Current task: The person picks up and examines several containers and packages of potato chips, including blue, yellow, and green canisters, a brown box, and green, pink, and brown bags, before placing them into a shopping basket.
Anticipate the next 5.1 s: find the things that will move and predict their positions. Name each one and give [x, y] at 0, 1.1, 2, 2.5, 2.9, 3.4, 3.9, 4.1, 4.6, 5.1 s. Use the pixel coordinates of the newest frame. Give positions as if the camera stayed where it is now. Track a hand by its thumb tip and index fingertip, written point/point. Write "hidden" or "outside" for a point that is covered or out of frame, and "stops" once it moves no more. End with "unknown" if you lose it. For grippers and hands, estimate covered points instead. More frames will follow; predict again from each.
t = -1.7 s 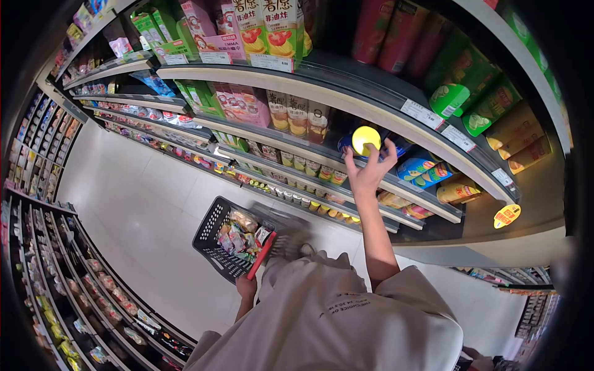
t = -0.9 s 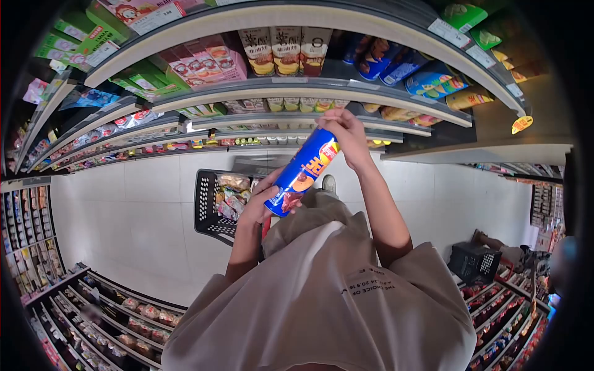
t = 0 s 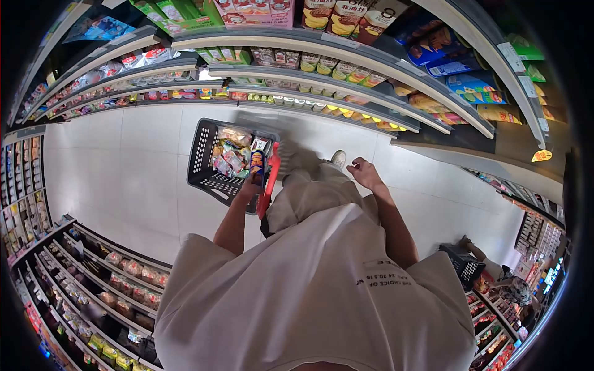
dark blue Lay's chip canister: [257, 166] [264, 154] stops
dark blue Lay's chip canister: [431, 45] [431, 45] [435, 77] [347, 155] [361, 166] [370, 137] [396, 168] [396, 168] [385, 162] [385, 169]
left hand: [262, 187]/[259, 175] [271, 178]/[274, 188] [278, 177]/[268, 172] [352, 194]/[340, 136] [343, 196]/[377, 184] [362, 188]/[354, 125] [380, 238]/[378, 154] [384, 242]/[382, 155] [372, 225]/[364, 153] [371, 233]/[365, 160]
right hand: [348, 167]/[355, 164] [435, 91]/[451, 82] [438, 93]/[470, 85] [373, 113]/[374, 98] [415, 109]/[393, 90] [402, 113]/[402, 91] [467, 148]/[424, 84] [468, 149]/[424, 85] [442, 137]/[425, 88] [434, 130]/[414, 106]

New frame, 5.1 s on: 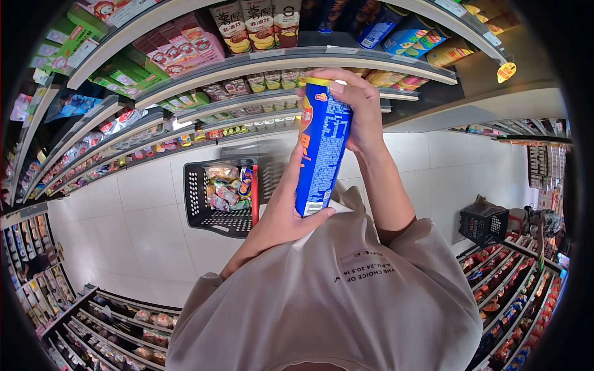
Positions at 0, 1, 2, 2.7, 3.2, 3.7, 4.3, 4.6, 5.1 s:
dark blue Lay's chip canister: [323, 147] [327, 157] [321, 156] [225, 198] [244, 198] [242, 190] hidden hidden hidden
brown and white potato chip box: [287, 24] [287, 24] [287, 24] [287, 24] [287, 24] [287, 24] [316, 21] [341, 95] [337, 112]
left hand: [331, 211]/[296, 145] [332, 218]/[302, 153] [329, 215]/[299, 153] [234, 209]/[218, 204] [248, 210]/[237, 201] [243, 210]/[243, 205] [252, 177]/[252, 170] [281, 147]/[304, 131] [338, 184]/[306, 119]
right hand: [333, 86]/[312, 76] [345, 90]/[321, 89] [335, 88]/[315, 88] [298, 176]/[307, 172] [305, 174]/[311, 164] [299, 42]/[305, 16] [310, 27]/[341, 7] [385, 44]/[365, 22] [385, 65]/[349, 49]

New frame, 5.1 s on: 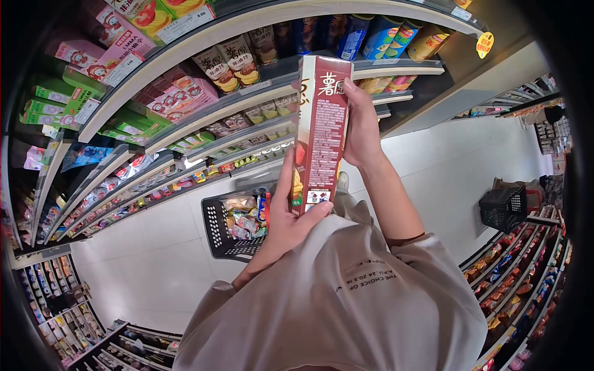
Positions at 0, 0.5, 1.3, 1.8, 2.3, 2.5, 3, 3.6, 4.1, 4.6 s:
brown and white potato chip box: [320, 134] [324, 140] [322, 140] [327, 141] [329, 141] [331, 143] [331, 131] [337, 134] [320, 128] [327, 133]
left hand: [327, 203]/[289, 148] [333, 227]/[292, 158] [328, 223]/[290, 156] [330, 222]/[294, 155] [318, 217]/[294, 156] [321, 229]/[317, 163] [335, 221]/[290, 159] [338, 236]/[291, 168] [321, 213]/[292, 160] [338, 219]/[290, 163]

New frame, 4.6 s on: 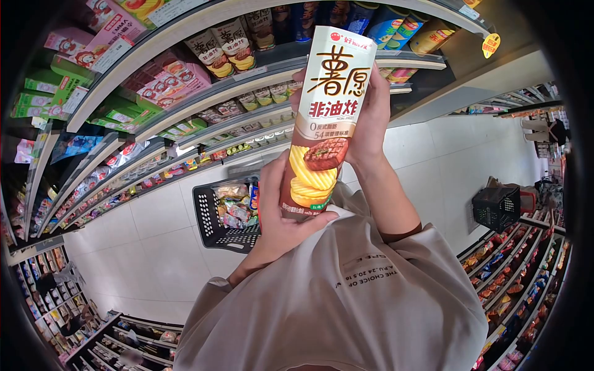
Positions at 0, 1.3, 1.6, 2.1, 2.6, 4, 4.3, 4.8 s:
brown and white potato chip box: [326, 122] [238, 213] [252, 205] [255, 212] stops
green and white potato chip box: hidden [307, 85] [307, 85] [307, 85] [307, 85] [316, 145] [312, 143] [291, 130]
left hand: [334, 215]/[286, 154] [252, 227]/[244, 222] [259, 228]/[251, 221] [261, 220]/[261, 217] [259, 228]/[263, 226] [288, 203]/[300, 153] [277, 207]/[300, 157] [304, 195]/[253, 147]
right hand: [373, 67]/[322, 54] [285, 185]/[291, 180] [296, 187]/[301, 181] [310, 163]/[315, 147] [312, 96]/[316, 73] [337, 56]/[320, 61] [332, 49]/[313, 57] [305, 58]/[295, 47]

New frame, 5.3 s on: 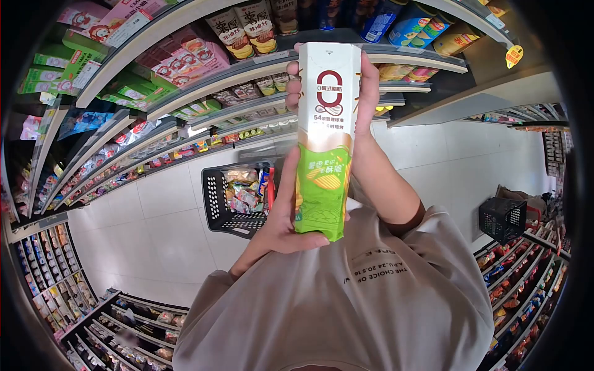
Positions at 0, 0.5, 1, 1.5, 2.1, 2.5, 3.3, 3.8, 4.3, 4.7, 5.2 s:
black shopping basket with red handle: [237, 198] [237, 198] [237, 198] [237, 198] [237, 198] [237, 198] [246, 194] [275, 190] [304, 186] stops
green and white potato chip box: [326, 141] [297, 121] [326, 137] [336, 145] [243, 195] [244, 203] [248, 191] hidden hidden hidden hidden
left hand: [326, 240]/[294, 144] [321, 186]/[271, 137] [343, 236]/[315, 165] [348, 234]/[335, 179] [247, 199]/[243, 199] [255, 213]/[248, 211] [265, 187]/[277, 202] [289, 190]/[284, 201] [318, 185]/[309, 191] [320, 181]/[315, 189] [321, 181]/[316, 188]
right hand: [364, 51]/[294, 49] [329, 67]/[297, 67] [358, 75]/[294, 70] [363, 90]/[304, 86] [292, 181]/[292, 175] [305, 185]/[305, 180] [365, 142]/[365, 140] [442, 58]/[449, 47] [449, 34]/[465, 31] [447, 37]/[460, 24] [451, 37]/[468, 41]

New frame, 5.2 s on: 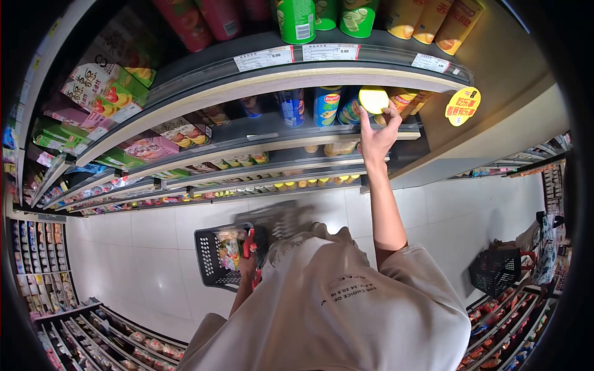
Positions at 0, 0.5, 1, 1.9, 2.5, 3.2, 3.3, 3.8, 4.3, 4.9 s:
light blue Lay's chip canister: [360, 106] [365, 134] [346, 191] [336, 200] [316, 195] [292, 213] [293, 213] [296, 215] stops
left hand: [253, 251]/[251, 256] [278, 214]/[273, 207] [331, 259]/[325, 192] [319, 274]/[296, 200] [318, 250]/[304, 203] [247, 243]/[324, 236] [249, 245]/[324, 236] [254, 247]/[327, 238] [250, 239]/[321, 237] [257, 239]/[325, 233]
right hand: [361, 110]/[385, 108] [397, 135]/[419, 129] [392, 139]/[350, 124] [387, 147]/[342, 125] [342, 163]/[348, 139] [329, 180]/[331, 154] [333, 178]/[335, 155] [331, 173]/[342, 158] [342, 163]/[339, 158] [351, 162]/[339, 157]

